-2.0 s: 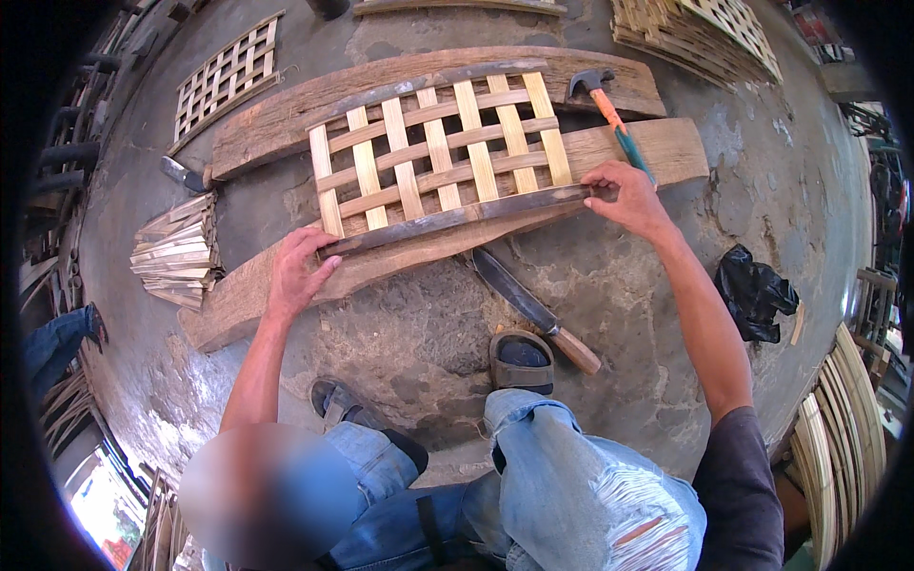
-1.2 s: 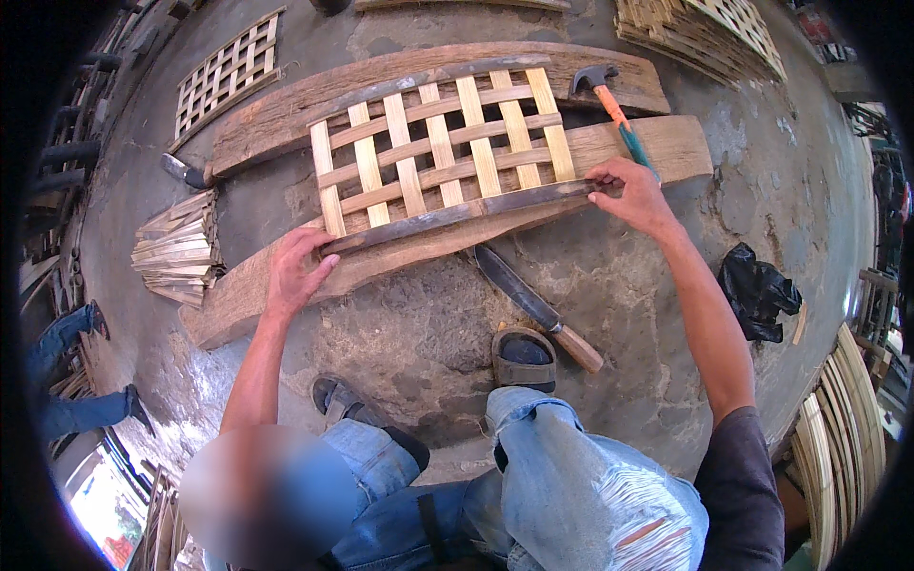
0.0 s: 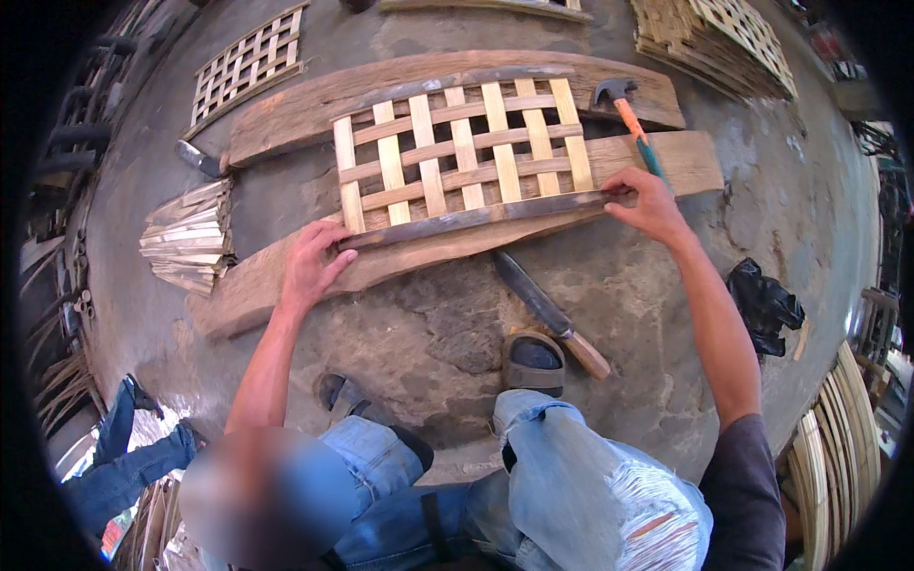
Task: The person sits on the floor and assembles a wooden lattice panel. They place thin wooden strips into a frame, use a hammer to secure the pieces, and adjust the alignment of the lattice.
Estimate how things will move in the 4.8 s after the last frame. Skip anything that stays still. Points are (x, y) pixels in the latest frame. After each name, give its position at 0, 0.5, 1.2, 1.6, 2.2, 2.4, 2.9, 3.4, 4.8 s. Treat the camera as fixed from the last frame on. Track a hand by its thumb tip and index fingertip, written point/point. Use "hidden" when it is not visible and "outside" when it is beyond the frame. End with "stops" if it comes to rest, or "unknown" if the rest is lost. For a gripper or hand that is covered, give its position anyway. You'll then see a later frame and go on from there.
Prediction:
left hand: (350, 257)/(346, 235) (347, 261)/(343, 233) (342, 259)/(338, 238) (340, 261)/(338, 238) (333, 250)/(328, 229) (334, 253)/(330, 232) (339, 260)/(336, 239) stops

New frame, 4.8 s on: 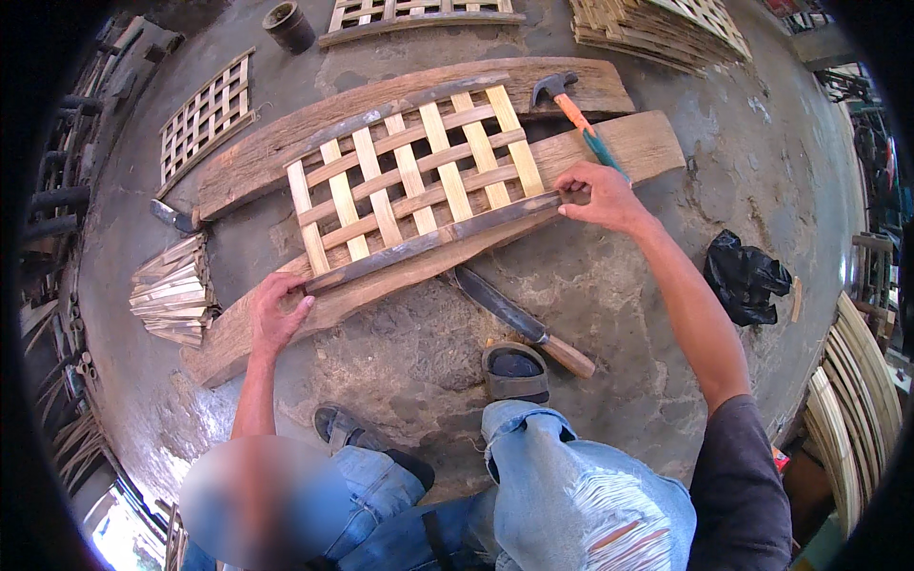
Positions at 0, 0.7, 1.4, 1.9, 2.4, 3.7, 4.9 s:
dark bamboo strip: (440, 237) (428, 240) (428, 240) (428, 240) (428, 240) (430, 244) (421, 245)
left hand: (308, 302)/(301, 281) (256, 277)/(256, 265) (262, 287)/(260, 277) (267, 278)/(264, 270) (267, 284)/(264, 274) (335, 295)/(321, 273) (331, 291)/(319, 269)
right hand: (565, 208)/(560, 181) (734, 285)/(734, 275) (730, 270)/(734, 261) (745, 281)/(750, 268) (728, 304)/(730, 296) (345, 282)/(338, 275) (341, 282)/(327, 279)

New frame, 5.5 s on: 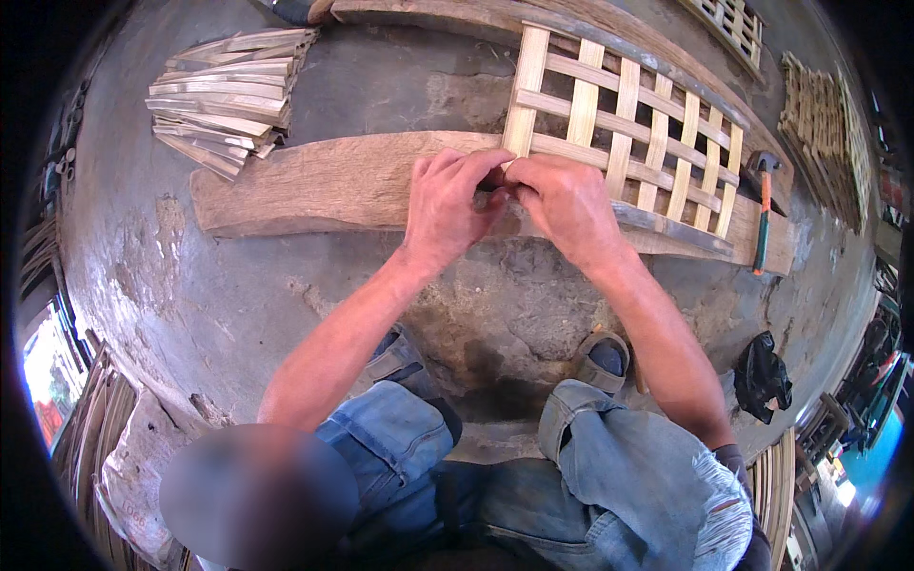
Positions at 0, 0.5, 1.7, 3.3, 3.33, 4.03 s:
dark bamboo strip: (623, 213) (626, 214) (629, 216) (615, 222) (615, 222) (599, 210)
claw hammer with orange and green handle: (765, 207) (765, 207) (765, 207) (569, 246) (569, 246) (636, 222)
right hand: (523, 189)/(512, 182) (524, 191)/(514, 180) (522, 190)/(524, 181) (557, 243)/(566, 243) (557, 245)/(565, 244) (595, 227)/(621, 205)

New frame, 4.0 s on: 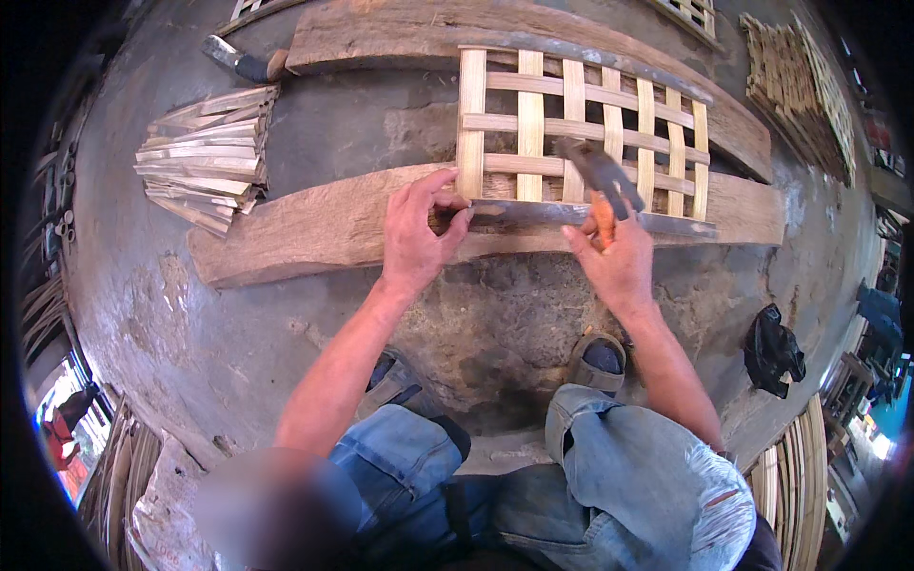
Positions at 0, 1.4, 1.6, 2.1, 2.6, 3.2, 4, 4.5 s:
claw hammer with orange and green handle: (606, 221) (638, 219) (640, 219) (643, 221) (644, 222) (643, 221) (643, 213) (544, 247)
left hand: (463, 215)/(455, 171) (447, 222)/(452, 193) (436, 223)/(443, 200) (441, 221)/(444, 200) (440, 222)/(443, 199) (442, 222)/(443, 199) (448, 224)/(450, 199) (451, 222)/(454, 198)
right hand: (565, 233)/(590, 207) (600, 228)/(622, 199) (594, 226)/(615, 194) (594, 227)/(616, 195) (594, 228)/(617, 194) (595, 229)/(616, 195) (620, 215)/(626, 205) (541, 253)/(549, 246)

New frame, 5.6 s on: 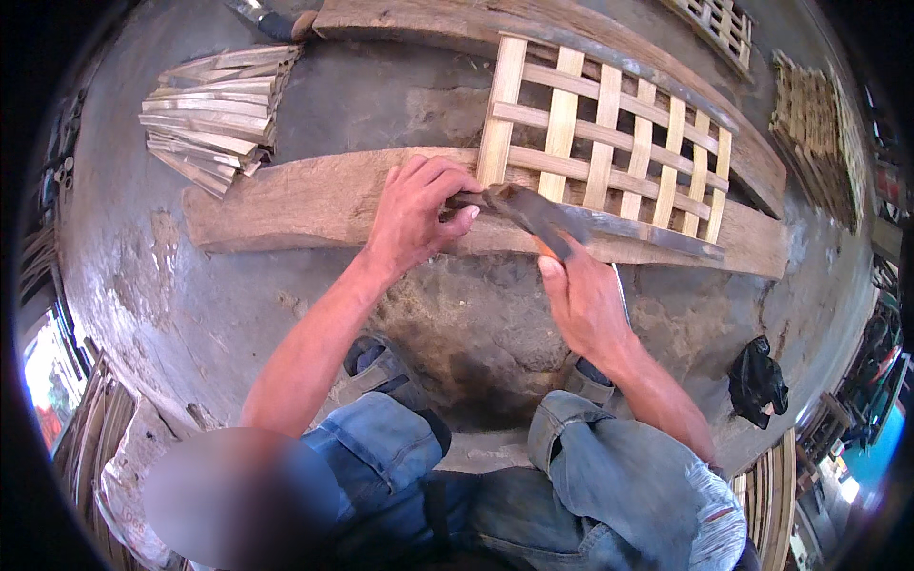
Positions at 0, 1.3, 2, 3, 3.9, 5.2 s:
dark bamboo strip: (603, 223) (603, 218) (626, 222) (599, 216) (593, 213) (584, 209)
claw hammer with orange and green handle: (551, 250) (544, 244) (569, 257) (544, 240) (662, 288) (697, 348)
left hand: (462, 215)/(470, 186) (464, 211)/(472, 181) (471, 208)/(476, 179) (465, 207)/(465, 181) (459, 205)/(459, 183) (667, 247)/(687, 220)
right hand: (540, 264)/(548, 238) (533, 252)/(546, 244) (550, 260)/(566, 247) (530, 245)/(543, 226) (645, 295)/(656, 271) (749, 391)/(749, 383)

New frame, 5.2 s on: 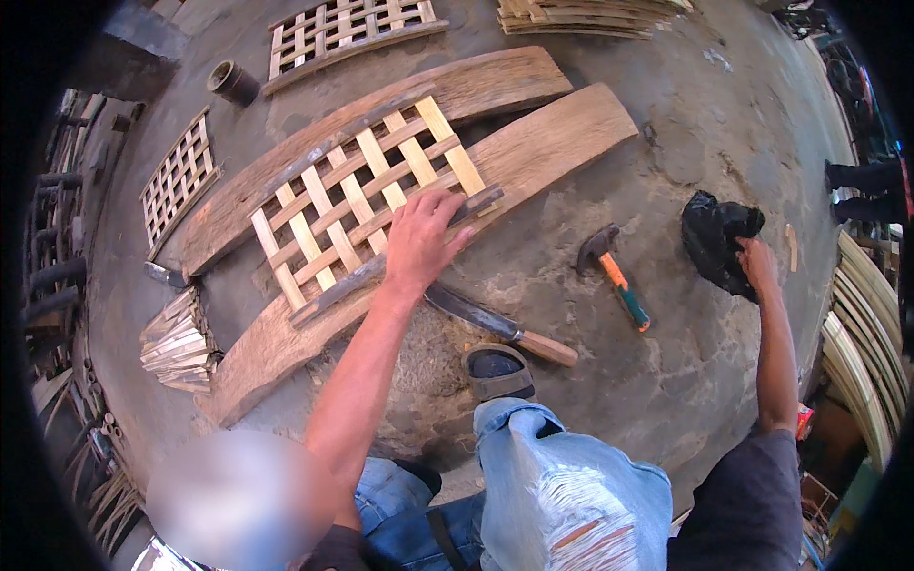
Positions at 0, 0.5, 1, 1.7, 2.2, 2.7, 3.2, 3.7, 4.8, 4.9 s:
dark bamboo strip: (380, 266) (403, 254) (401, 256) (397, 258) (400, 252) (397, 254) (415, 248) stops
left hand: (467, 232)/(461, 199) (483, 219)/(484, 194) (481, 223)/(481, 200) (472, 225)/(473, 197) (323, 258)/(320, 236) (371, 273)/(368, 263) stops
right hand: (746, 255)/(741, 247) (736, 245)/(741, 233) (733, 236)/(735, 228) (725, 248)/(729, 235) (754, 265)/(758, 258) (428, 245)/(425, 234) (527, 175)/(523, 174) (528, 179)/(524, 176) stops

